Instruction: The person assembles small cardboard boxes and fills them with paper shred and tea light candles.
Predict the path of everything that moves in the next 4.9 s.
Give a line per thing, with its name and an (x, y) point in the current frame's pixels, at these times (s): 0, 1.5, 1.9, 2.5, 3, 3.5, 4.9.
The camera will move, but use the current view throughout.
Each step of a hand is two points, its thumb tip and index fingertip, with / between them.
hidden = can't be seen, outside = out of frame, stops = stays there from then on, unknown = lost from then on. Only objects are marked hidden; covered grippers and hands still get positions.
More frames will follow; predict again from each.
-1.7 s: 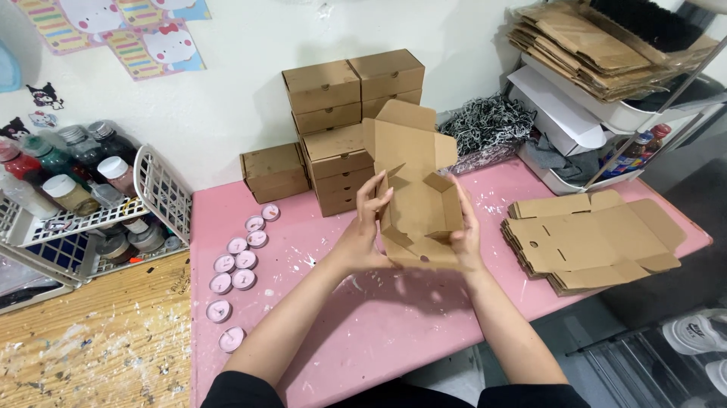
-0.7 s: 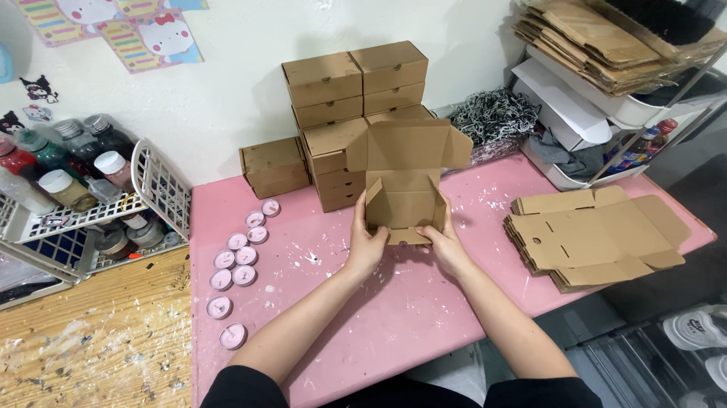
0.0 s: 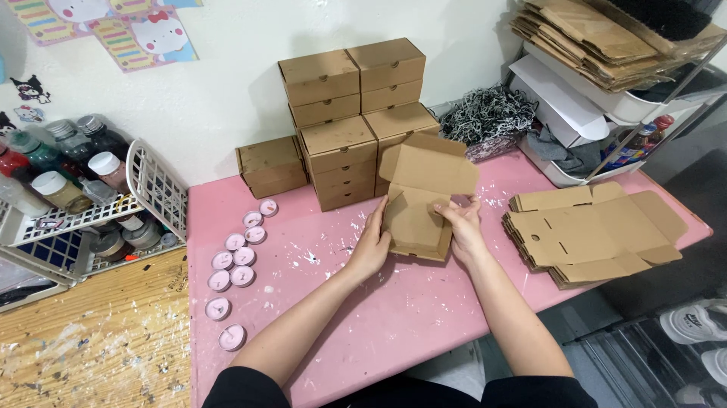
folding cardboard box: (418, 213) (417, 234) (417, 243) stops
bunch of black and white paper shred: hidden hidden (469, 130) (464, 124) (451, 133) (464, 114) (440, 191)
left hand: (387, 233)/(384, 195) (413, 258)/(409, 243) (429, 245)/(437, 228) (450, 148)/(450, 120) (442, 166)/(440, 144) (471, 170)/(472, 151) (429, 193)/(441, 175)
right hand: (439, 204)/(460, 190) (471, 165)/(480, 147) (464, 146)/(463, 138) (466, 124)/(467, 119) (445, 149)/(450, 121) (468, 117)/(473, 105) (445, 219)/(440, 182)

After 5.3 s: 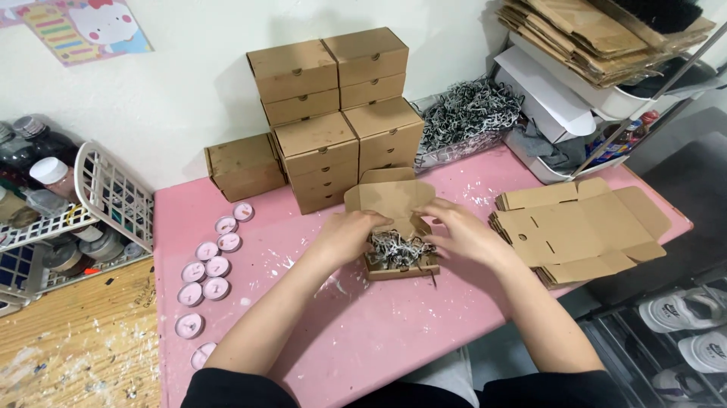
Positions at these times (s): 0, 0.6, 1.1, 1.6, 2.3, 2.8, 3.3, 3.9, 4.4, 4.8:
bunch of black and white paper shred: (399, 249) (394, 238) (407, 241) (398, 231) (393, 234) (384, 259) stops
small clear plastic bag: hidden hidden hidden hidden (443, 105) (426, 150) (377, 187) (370, 210) (359, 242) (249, 214)
left hand: (364, 242)/(389, 224) (412, 274)/(398, 261) (411, 293)/(420, 263) (398, 277)/(404, 268) (403, 287)/(399, 270) (391, 228)/(384, 212) (357, 192)/(356, 191) (361, 211)/(362, 178) (352, 230)/(352, 219) (243, 209)/(244, 203)
right hand: (426, 243)/(413, 212) (409, 267)/(420, 260) (441, 148)/(435, 140) (414, 112)/(419, 107) (452, 88)/(449, 80) (427, 156)/(426, 156) (387, 202)/(398, 158) (385, 216)/(386, 212) (368, 239)/(364, 223) (285, 248)/(282, 239)

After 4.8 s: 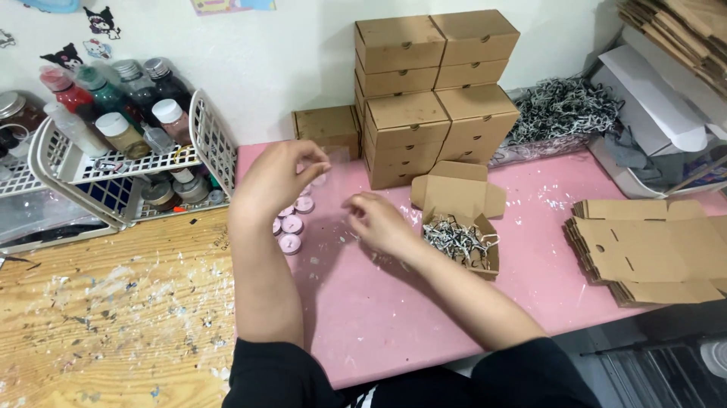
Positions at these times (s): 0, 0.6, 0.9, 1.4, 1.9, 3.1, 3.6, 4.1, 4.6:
small clear plastic bag: (331, 177) (313, 160) (337, 167) (400, 230) (414, 210) (457, 222) (455, 237) (453, 248) (453, 248)
pink tea light candle: (304, 204) (321, 202) (377, 206) (407, 187) (413, 220) (470, 229) (469, 247) (465, 256) (465, 256)
left hand: (328, 170)/(327, 165) (315, 164)/(311, 157) (329, 169)/(328, 163) (393, 226)/(397, 218) (412, 197)/(415, 193) (426, 227)/(430, 199) (433, 259)/(428, 221) (435, 273)/(423, 216) (422, 282)/(420, 220)
right hand: (349, 217)/(347, 208) (320, 215)/(330, 197) (373, 225)/(383, 202) (419, 201)/(411, 168) (442, 201)/(432, 175) (491, 215)/(491, 201) (483, 236)/(484, 208) (487, 228)/(476, 223) (485, 242)/(478, 235)

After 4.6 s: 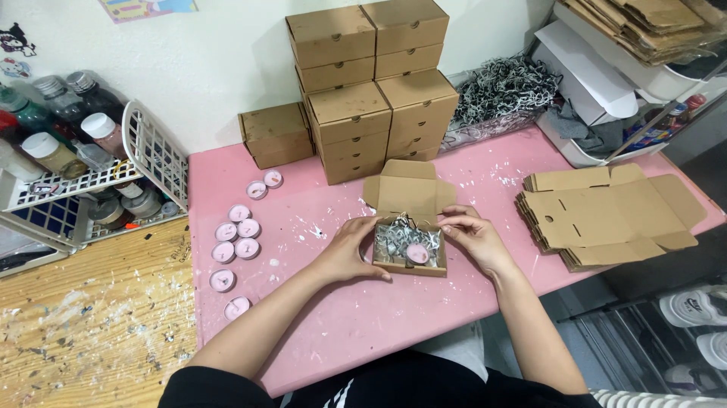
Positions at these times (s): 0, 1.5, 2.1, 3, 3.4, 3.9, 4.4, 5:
folding cardboard box: (409, 232) (415, 192) (411, 194) (409, 197) (409, 196) (406, 194) (422, 172) (439, 67)
left hand: (386, 279)/(378, 216) (404, 225)/(376, 171) (399, 226)/(372, 178) (389, 205)/(380, 181) (386, 204)/(381, 185) (396, 228)/(385, 190) (396, 217)/(388, 177) (387, 111)/(390, 86)
right hand: (444, 231)/(437, 225) (456, 191)/(451, 182) (421, 207)/(430, 180) (425, 207)/(427, 185) (432, 198)/(428, 187) (422, 212)/(423, 191) (427, 209)/(438, 174) (438, 95)/(441, 68)

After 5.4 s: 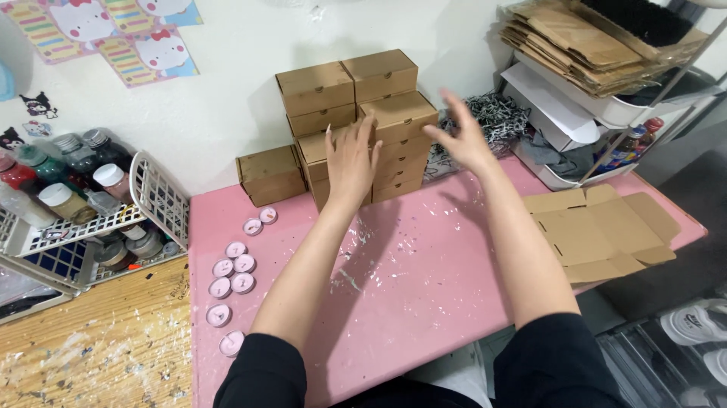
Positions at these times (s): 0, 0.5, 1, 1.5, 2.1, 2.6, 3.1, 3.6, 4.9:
folding cardboard box: (596, 231) (589, 228) (590, 226) (607, 218) (441, 181) (399, 195) (408, 187) (393, 180) (425, 229)
left hand: (376, 143)/(372, 120) (490, 250)/(490, 233) (499, 248)/(500, 219) (512, 248)/(508, 237) (410, 237)/(405, 159) (374, 220)/(355, 171) (375, 287)/(374, 170) (379, 217)/(357, 195) (398, 241)/(396, 214)
right hand: (426, 129)/(442, 91) (506, 233)/(513, 227) (511, 233)/(516, 224) (560, 203)/(565, 207) (430, 266)/(417, 250) (440, 229)/(450, 153) (445, 230)/(450, 166) (412, 212)/(438, 174) (427, 220)/(424, 216)

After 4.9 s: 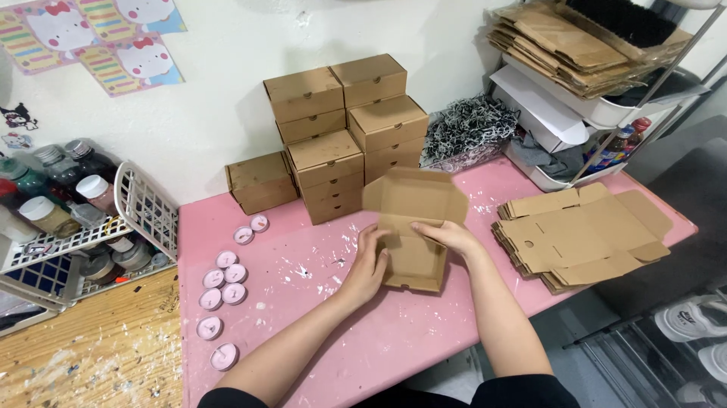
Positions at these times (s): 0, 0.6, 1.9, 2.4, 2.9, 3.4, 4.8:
folding cardboard box: (413, 239) (392, 233) (402, 264) (402, 264) (402, 264) (402, 264) (396, 253)
bunch of black and white paper shred: hidden hidden (439, 114) (455, 142) (405, 165) (389, 206) (400, 272)
left hand: (387, 253)/(383, 225) (410, 277)/(400, 266) (427, 213)/(420, 191) (434, 150)/(442, 143) (390, 171)/(402, 147) (382, 207)/(394, 187) (394, 308)/(386, 274)
right hand: (415, 229)/(413, 224) (411, 216)/(410, 207) (450, 118)/(449, 109) (459, 151)/(470, 117) (443, 149)/(440, 142) (416, 203)/(414, 174) (428, 270)/(422, 277)

